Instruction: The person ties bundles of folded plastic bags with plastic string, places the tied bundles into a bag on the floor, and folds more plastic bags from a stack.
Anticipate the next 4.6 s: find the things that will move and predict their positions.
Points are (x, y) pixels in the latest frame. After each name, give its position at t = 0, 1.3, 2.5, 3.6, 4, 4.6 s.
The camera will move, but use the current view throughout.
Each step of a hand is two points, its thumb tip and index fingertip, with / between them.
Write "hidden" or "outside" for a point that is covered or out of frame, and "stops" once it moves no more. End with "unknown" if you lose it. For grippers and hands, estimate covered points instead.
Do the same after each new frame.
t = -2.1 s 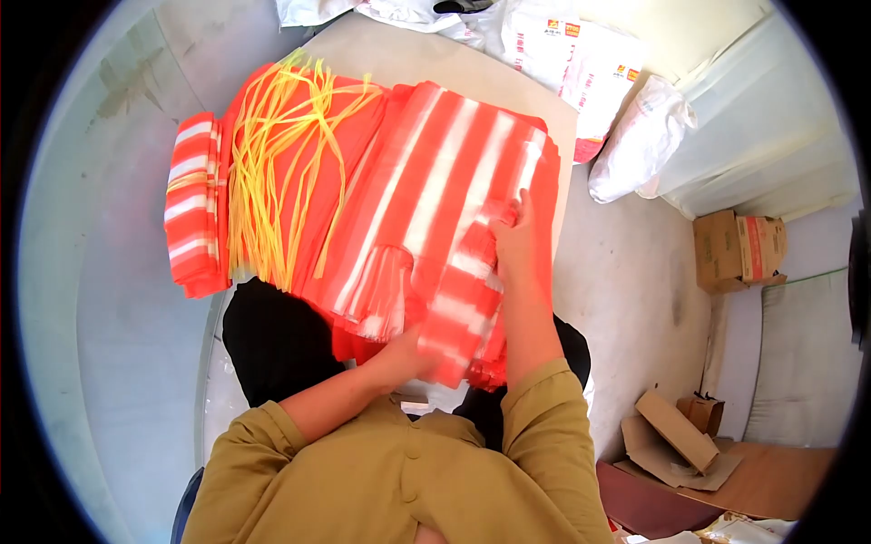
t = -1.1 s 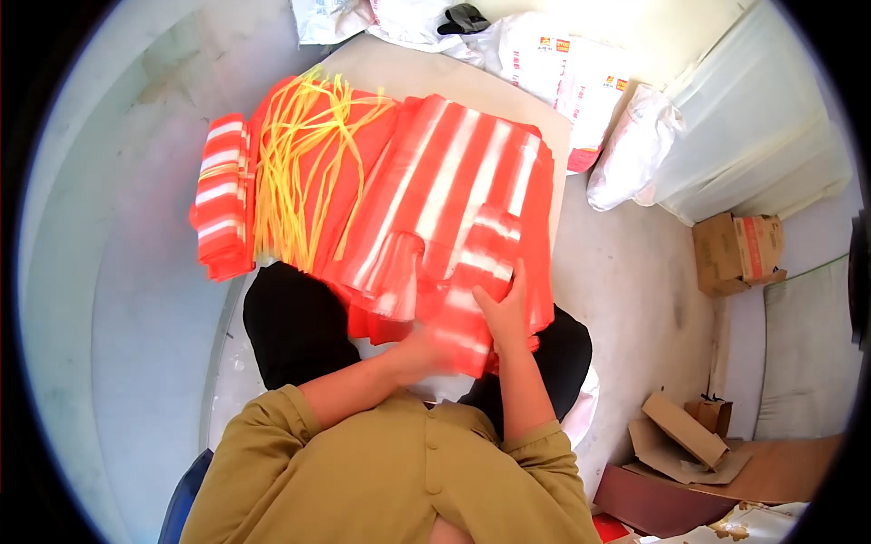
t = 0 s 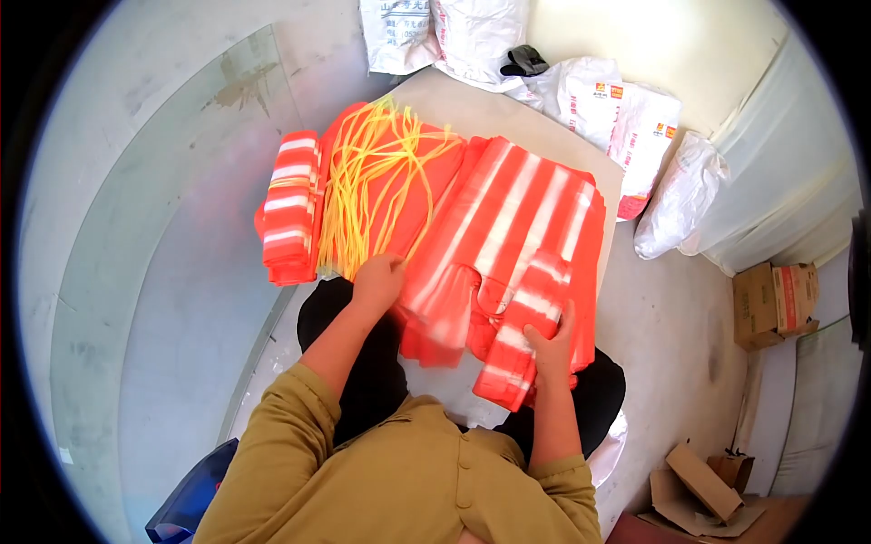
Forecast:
folded bundle of red-and-white striped plastic bags: (527, 328) (561, 310) stops
yellow plastic string: (425, 224) (529, 284) (544, 288) (574, 281) (581, 298) (569, 298)
left hand: (402, 263)/(400, 262) (549, 333)/(535, 289) (517, 297)/(528, 282) (569, 290)/(566, 284) (579, 295)/(579, 291) (559, 292)/(546, 281)
right hand: (526, 326)/(564, 300) (599, 335)/(601, 322) (557, 293)/(549, 281) (573, 302)/(568, 291) (585, 307)/(583, 301) (587, 316)/(588, 317)

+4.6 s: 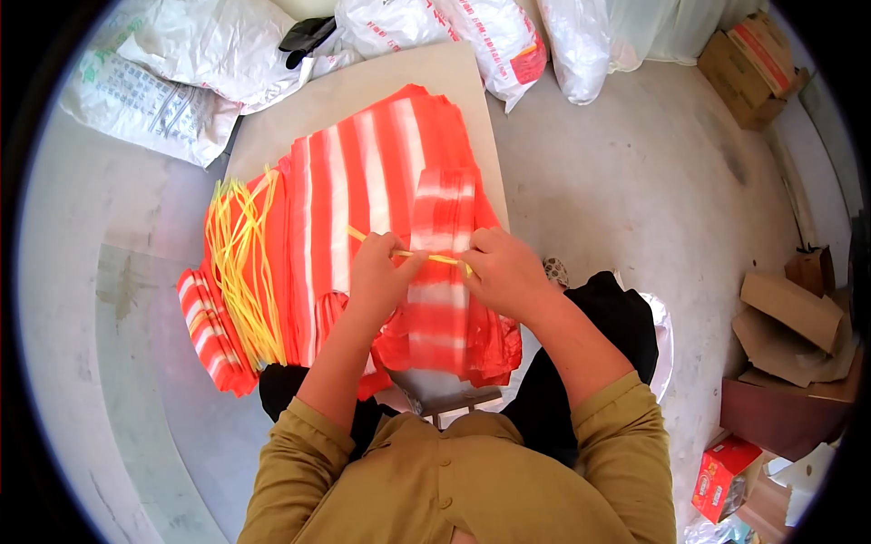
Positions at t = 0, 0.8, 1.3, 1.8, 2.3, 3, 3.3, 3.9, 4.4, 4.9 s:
folded bundle of red-and-white striped plastic bags: (441, 272) (441, 272) (441, 272) (441, 272) (441, 272) (441, 272) (441, 272) (441, 273) (415, 306) (448, 322)
yellow plastic string: (434, 257) (422, 263) (427, 258) (440, 252) (430, 253) (424, 254) (431, 258) (440, 269) (409, 309) (441, 327)
left hand: (421, 256)/(400, 255) (416, 261)/(394, 262) (402, 246)/(401, 214) (431, 263)/(428, 255) (426, 256)/(427, 258) (422, 260)/(423, 264) (424, 261)/(427, 267) (420, 279)/(410, 262) (405, 317)/(416, 299) (446, 376)/(430, 330)
right hand: (465, 264)/(470, 263) (434, 263)/(444, 271) (432, 264)/(435, 262) (436, 256)/(446, 263) (438, 263)/(438, 256) (434, 263)/(432, 248) (443, 265)/(441, 247) (473, 262)/(471, 243) (441, 275)/(445, 229) (467, 331)/(479, 286)

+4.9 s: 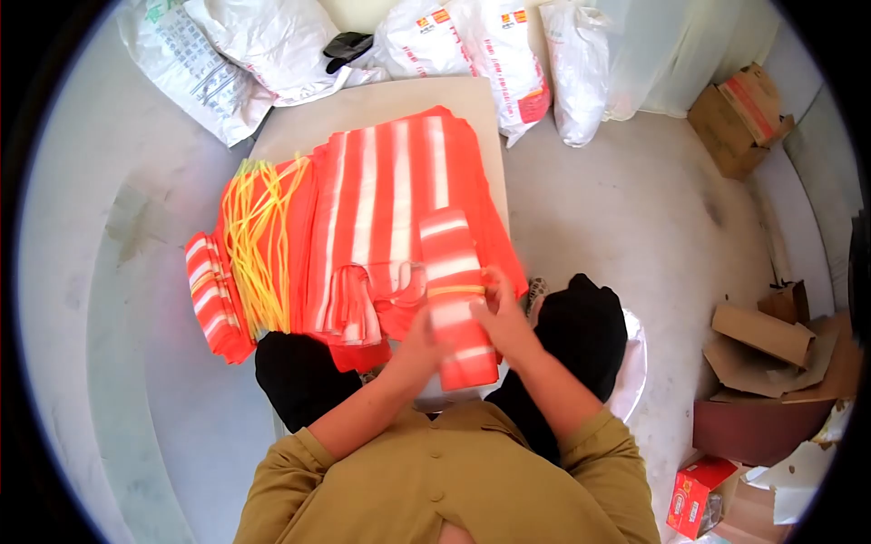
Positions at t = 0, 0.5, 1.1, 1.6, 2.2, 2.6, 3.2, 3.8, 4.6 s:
folded bundle of red-and-white striped plastic bags: (456, 296) (567, 317) (580, 380) (579, 373) (577, 369) (586, 365) (589, 363) (596, 368) hidden
yellow plastic string: (456, 290) (573, 312) (581, 382) (579, 374) (574, 376) (596, 372) (597, 372) (598, 372) hidden
left hand: (452, 340)/(438, 304) (498, 412)/(509, 350) (457, 376)/(453, 362) (453, 376)/(450, 366) (447, 375)/(445, 369) (442, 375)/(440, 375) (440, 375)/(439, 376) (412, 381)/(414, 380) (419, 390)/(416, 395)
right hand: (471, 304)/(484, 270) (559, 368)/(597, 317) (566, 410)/(582, 396) (564, 399)/(581, 391) (556, 399)/(556, 391) (571, 370)/(580, 349) (559, 370)/(585, 341) (569, 382)/(570, 372) (500, 306)/(499, 294)

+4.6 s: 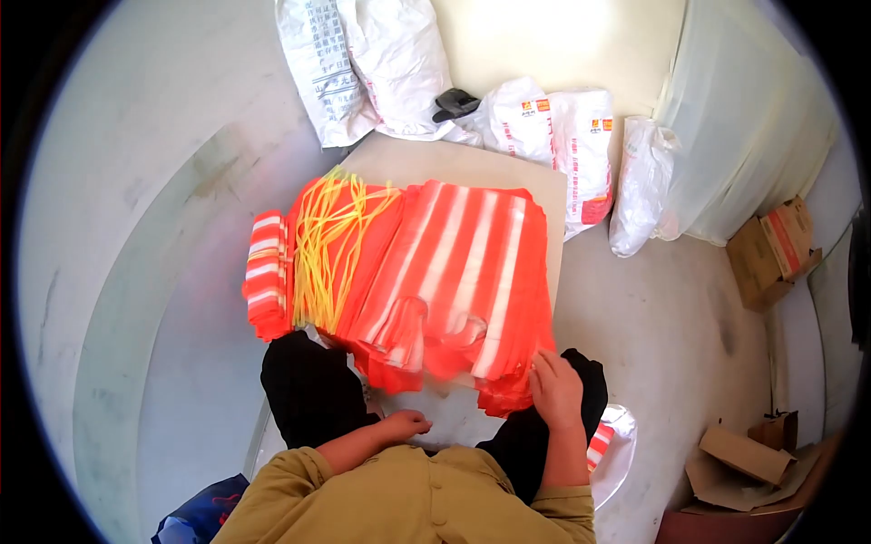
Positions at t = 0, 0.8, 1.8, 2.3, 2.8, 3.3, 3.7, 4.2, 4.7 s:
sheaf of flat red-and-white striped plastic bags: (455, 269) (469, 278) stops
left hand: (431, 426)/(425, 431) (421, 294)/(424, 291) (414, 295)/(424, 287) (388, 269)/(391, 253) (410, 291)/(410, 260) (432, 311)/(440, 291) (430, 309)/(440, 289) (427, 304)/(438, 294) (423, 297)/(438, 275)
right hand: (538, 369)/(540, 358) (544, 353)/(544, 345) (452, 306)/(450, 303) (457, 301)/(453, 302) (461, 299)/(455, 301) (457, 302)/(453, 300) (455, 305)/(452, 302) (457, 329)/(453, 305) (460, 294)/(459, 291)

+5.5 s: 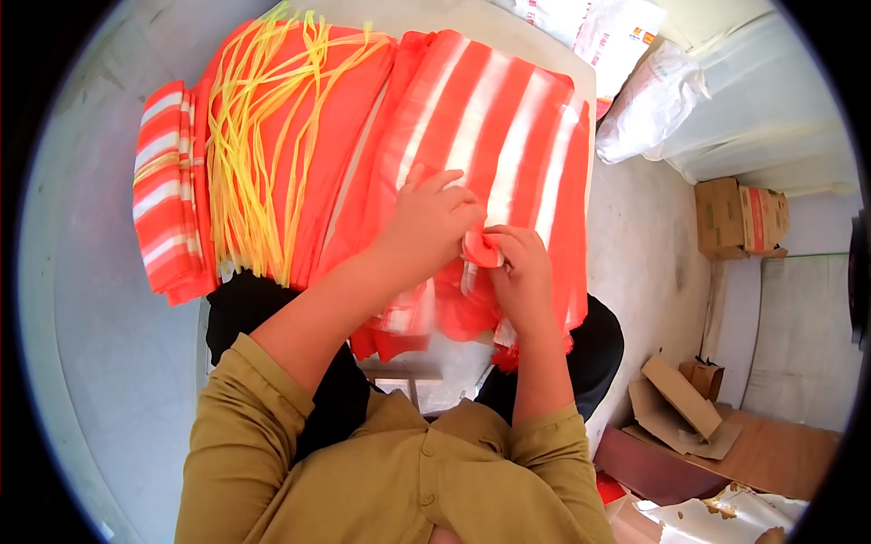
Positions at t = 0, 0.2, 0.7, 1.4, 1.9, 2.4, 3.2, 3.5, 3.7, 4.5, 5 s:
sheaf of flat red-and-white striped plastic bags: (482, 177) (486, 170) (489, 156) (489, 159) (488, 168) (492, 169) (494, 167) (488, 163) (488, 161) (483, 158) (468, 179)
left hand: (461, 228)/(475, 214) (454, 208)/(449, 188) (463, 253)/(475, 240) (467, 256)/(472, 251) (469, 248)/(471, 240) (452, 277)/(445, 265) (401, 167)/(389, 142) (398, 152)/(387, 142) (394, 145)/(389, 141) (415, 168)/(392, 148) (401, 241)/(377, 184)
right hand: (489, 250)/(488, 230) (498, 230)/(496, 217) (510, 214)/(504, 211) (509, 229)/(505, 212) (501, 243)/(497, 228) (506, 239)/(505, 230) (507, 233)/(506, 226) (507, 237)/(508, 220) (509, 236)/(509, 221) (516, 230)/(516, 215) (516, 249)/(514, 241)

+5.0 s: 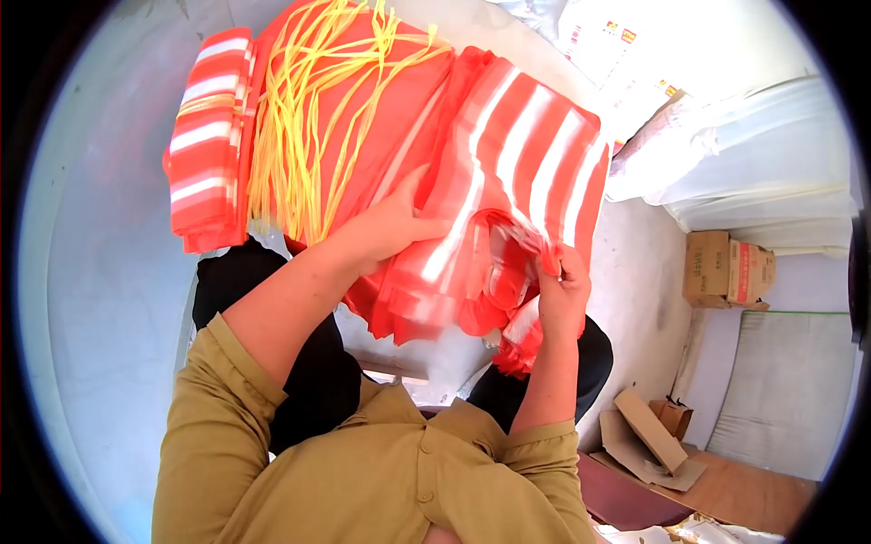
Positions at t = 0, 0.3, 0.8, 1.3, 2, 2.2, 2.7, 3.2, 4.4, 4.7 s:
sheaf of flat red-and-white striped plastic bags: (514, 188) (503, 196) (495, 204) (492, 204) (494, 200) (495, 201) stops
left hand: (451, 229)/(428, 176) (430, 245)/(415, 182) (420, 242)/(412, 196) (421, 230)/(416, 207) (419, 220)/(420, 205) (425, 219)/(421, 210) (427, 215)/(420, 183) (440, 212)/(441, 165) (428, 228)/(430, 176) (429, 228)/(411, 186)
right hand: (541, 257)/(541, 250) (515, 287)/(506, 266) (466, 264)/(464, 247) (457, 259)/(460, 235) (447, 260)/(454, 226) (440, 263)/(449, 228) (434, 278)/(427, 248) (465, 283)/(453, 265) (458, 247)/(438, 253) (442, 255)/(435, 247)

